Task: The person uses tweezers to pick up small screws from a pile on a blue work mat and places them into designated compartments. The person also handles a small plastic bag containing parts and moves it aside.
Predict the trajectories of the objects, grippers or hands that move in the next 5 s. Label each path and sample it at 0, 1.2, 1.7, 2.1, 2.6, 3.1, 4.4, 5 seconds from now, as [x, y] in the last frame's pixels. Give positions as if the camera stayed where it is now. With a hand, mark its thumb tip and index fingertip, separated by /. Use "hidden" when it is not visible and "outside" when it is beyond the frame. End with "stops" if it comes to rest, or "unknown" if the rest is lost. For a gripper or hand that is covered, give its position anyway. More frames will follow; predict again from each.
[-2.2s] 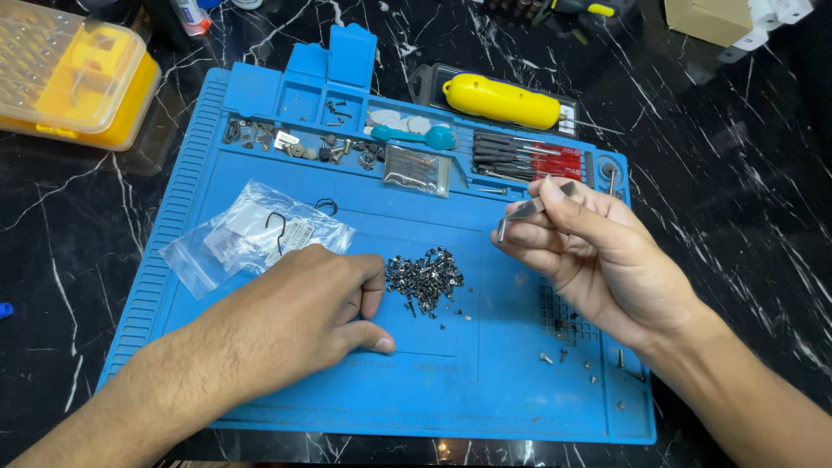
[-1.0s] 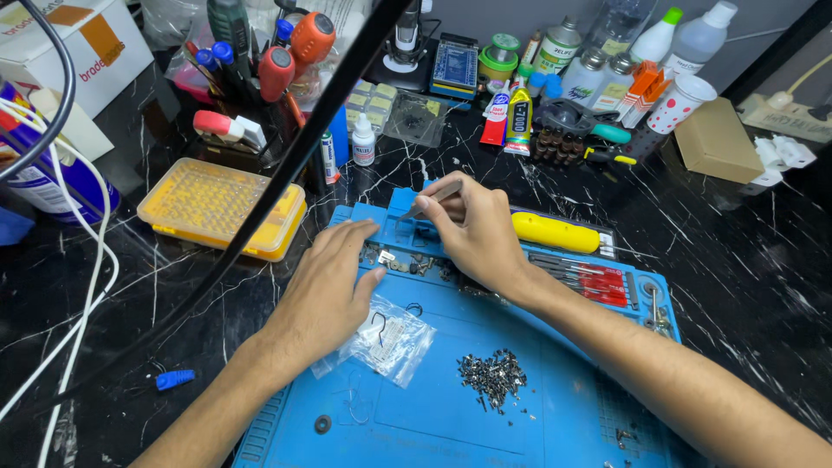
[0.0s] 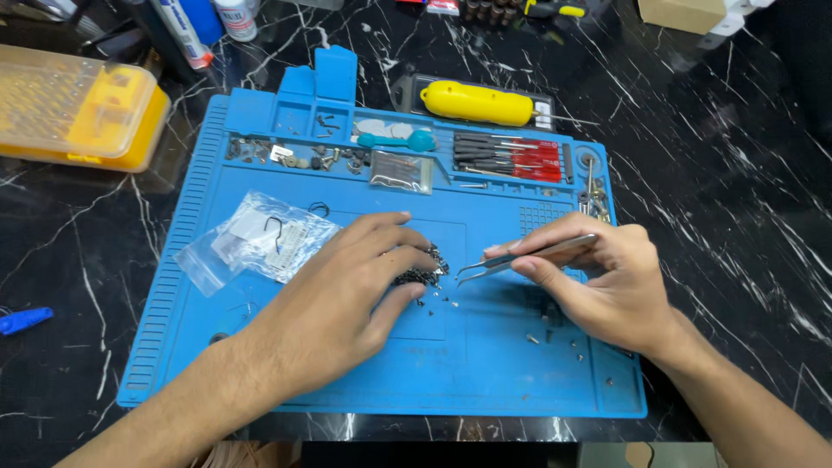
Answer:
curved metal tweezers: [526, 256] [500, 272] [498, 276] [504, 266] [561, 201] [548, 185] [504, 238] [503, 264]
left hand: [422, 289]/[437, 272] [406, 274]/[421, 254] [405, 274]/[417, 254] [406, 274]/[419, 253] [405, 272]/[421, 255] [364, 225]/[366, 176] [363, 228]/[361, 180] [356, 226]/[356, 181]
right hand: [514, 267]/[519, 253] [483, 283]/[487, 271] [481, 286]/[480, 273] [486, 271]/[493, 265] [573, 191]/[558, 196] [559, 175]/[545, 174] [489, 241]/[493, 233] [488, 272]/[492, 262]

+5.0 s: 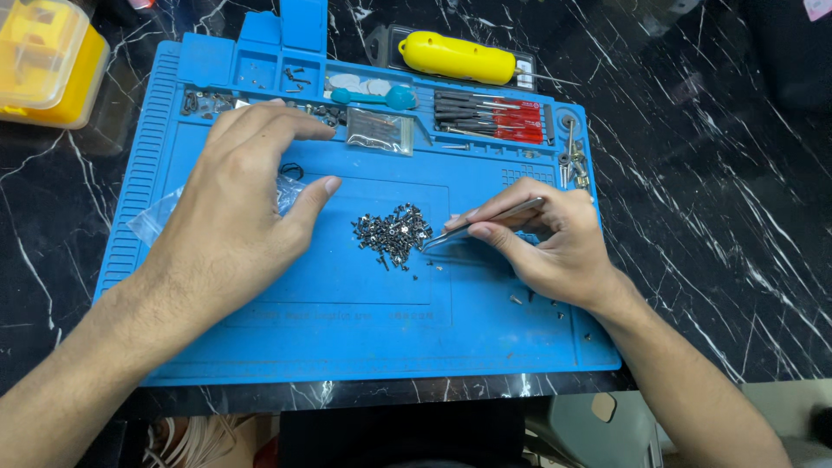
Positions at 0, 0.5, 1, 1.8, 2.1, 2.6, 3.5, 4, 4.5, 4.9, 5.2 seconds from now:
curved metal tweezers: [485, 221] [486, 224] [499, 226] [501, 222] [501, 223] [495, 227] [534, 166] [523, 158] [323, 45] [318, 30] [463, 145]
tiny silver screw: [439, 268] [439, 268] [439, 268] [439, 268] [439, 268] [438, 267] [514, 189] [495, 181] [254, 84] hidden hidden
left hand: [330, 183]/[329, 134] [331, 183]/[331, 134] [332, 187]/[332, 136] [334, 186]/[333, 139] [337, 189]/[336, 141] [346, 200]/[348, 152] [363, 218]/[365, 175] [347, 210]/[345, 162] [217, 168]/[225, 90] [228, 169]/[233, 95] [300, 179]/[306, 126]
right hand: [470, 230]/[474, 220] [469, 236]/[473, 220] [484, 234]/[486, 225] [484, 231]/[491, 222] [487, 229]/[490, 222] [482, 236]/[483, 228] [547, 151]/[532, 153] [535, 148]/[524, 149] [316, 31]/[327, 31] [302, 21]/[312, 20] [454, 145]/[458, 136]

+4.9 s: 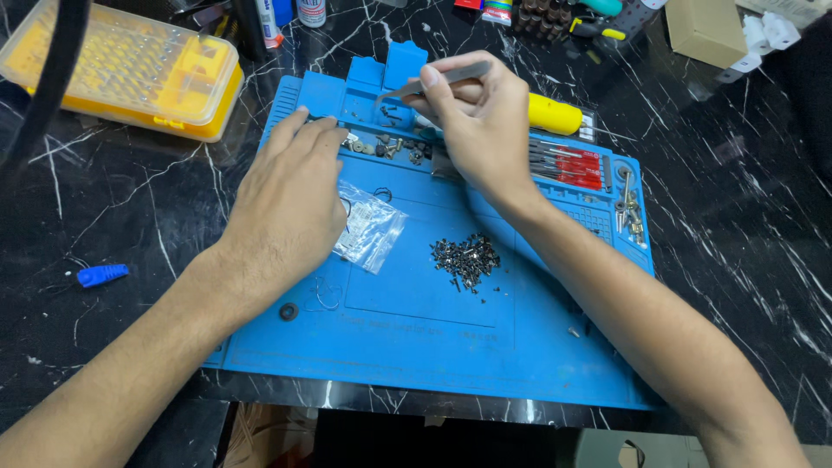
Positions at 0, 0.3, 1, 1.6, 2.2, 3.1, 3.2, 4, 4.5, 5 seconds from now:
curved metal tweezers: [433, 82] [549, 188] [572, 273] [572, 274] [592, 229] [587, 247] [589, 246] [576, 256] [536, 263] [532, 265]
left hand: [325, 187]/[339, 126] [394, 203]/[404, 158] [427, 234]/[436, 192] [430, 234]/[438, 194] [424, 225]/[432, 186] [427, 229]/[439, 191] [427, 230]/[437, 191] [428, 246]/[436, 206] [439, 263]/[445, 231] [435, 263]/[440, 229]
right hand: [423, 74]/[428, 73] [542, 187]/[545, 180] [561, 276]/[565, 266] [559, 279]/[564, 271] [601, 219]/[593, 218] [584, 248]/[585, 240] [585, 248]/[588, 239] [565, 257]/[571, 248] [519, 271]/[521, 258] [513, 271]/[517, 260]

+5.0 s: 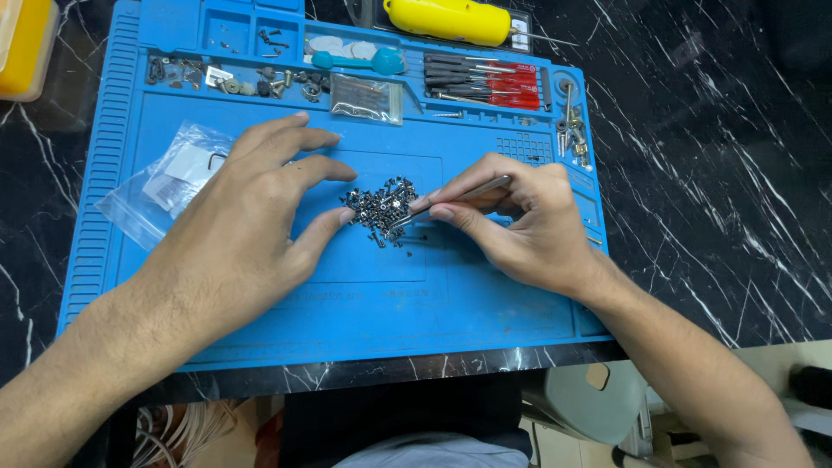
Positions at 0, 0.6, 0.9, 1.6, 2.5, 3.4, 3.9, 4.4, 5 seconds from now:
curved metal tweezers: [452, 203] [459, 201] [450, 201] [441, 205] [446, 200] [438, 202] [471, 163] [501, 182] [500, 182]
left hand: [347, 215]/[350, 174] [349, 217]/[352, 176] [348, 217]/[352, 177] [347, 217]/[351, 175] [350, 222]/[354, 187] [349, 222]/[353, 187] [351, 222]/[355, 187] [373, 240]/[384, 197] [376, 243]/[383, 195]
right hand: [431, 213]/[435, 200] [439, 211]/[442, 198] [432, 210]/[431, 197] [423, 215]/[427, 202] [428, 209]/[430, 198] [420, 211]/[421, 201] [460, 169]/[468, 158] [487, 191]/[491, 178] [484, 190]/[488, 178]

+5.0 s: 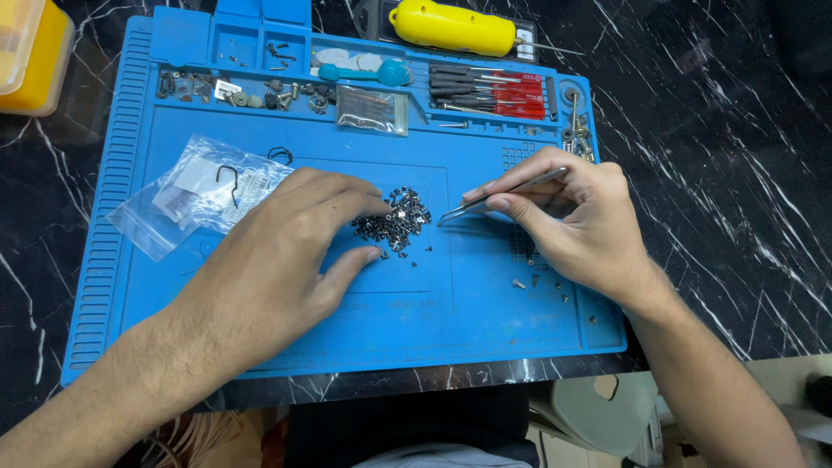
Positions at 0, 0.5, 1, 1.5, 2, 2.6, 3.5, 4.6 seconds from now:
curved metal tweezers: [503, 195] [502, 194] [499, 192] [450, 187] [440, 191] [455, 192] [451, 209] [478, 212]
left hand: [379, 256]/[386, 208] [379, 257]/[386, 210] [378, 253]/[384, 199] [348, 230]/[376, 186] [363, 231]/[378, 190] [370, 242]/[378, 210] [354, 283]/[355, 210] [352, 281]/[373, 209]
right hand: [487, 203]/[491, 191] [487, 199]/[491, 190] [484, 198]/[489, 189] [433, 202]/[432, 184] [422, 203]/[421, 186] [440, 202]/[441, 186] [433, 227]/[435, 206] [463, 231]/[456, 213]

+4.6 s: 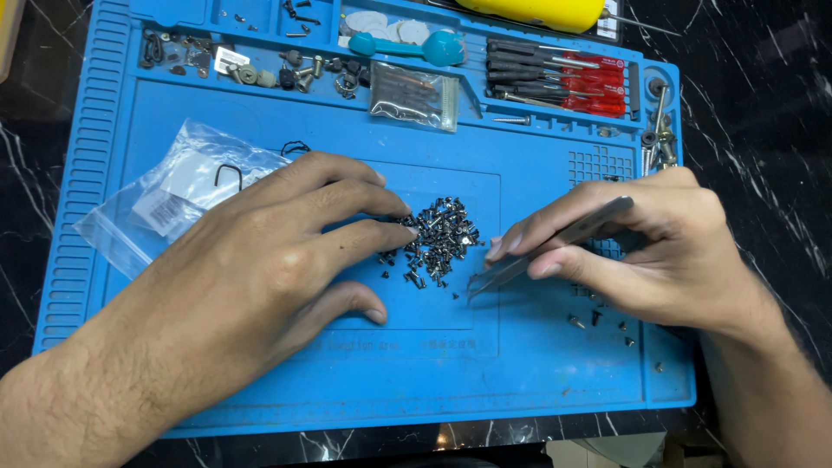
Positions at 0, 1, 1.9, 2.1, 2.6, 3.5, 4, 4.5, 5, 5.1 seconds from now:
curved metal tweezers: [549, 247] [582, 174] [559, 180] [536, 200] [532, 191] [518, 194] [649, 130] [706, 108] [729, 199] [737, 181]
wide-head silver screw: hidden hidden hidden hidden hidden [433, 231] [550, 195] [602, 163] [621, 213] [621, 212]
left hand: [379, 316]/[410, 230] [387, 310]/[412, 233] [387, 311]/[407, 250] [390, 305]/[398, 264] [387, 314]/[421, 227] [382, 317]/[411, 232] [382, 319]/[416, 198] [384, 317]/[419, 208] [375, 311]/[407, 199] [373, 310]/[405, 199]
right hand: [528, 270]/[518, 243] [563, 186]/[558, 171] [532, 193]/[521, 181] [511, 210]/[501, 198] [515, 199]/[504, 189] [499, 196]/[489, 196] [699, 107]/[668, 111] [768, 82]/[728, 81] [719, 198]/[710, 193] [722, 179]/[710, 172]

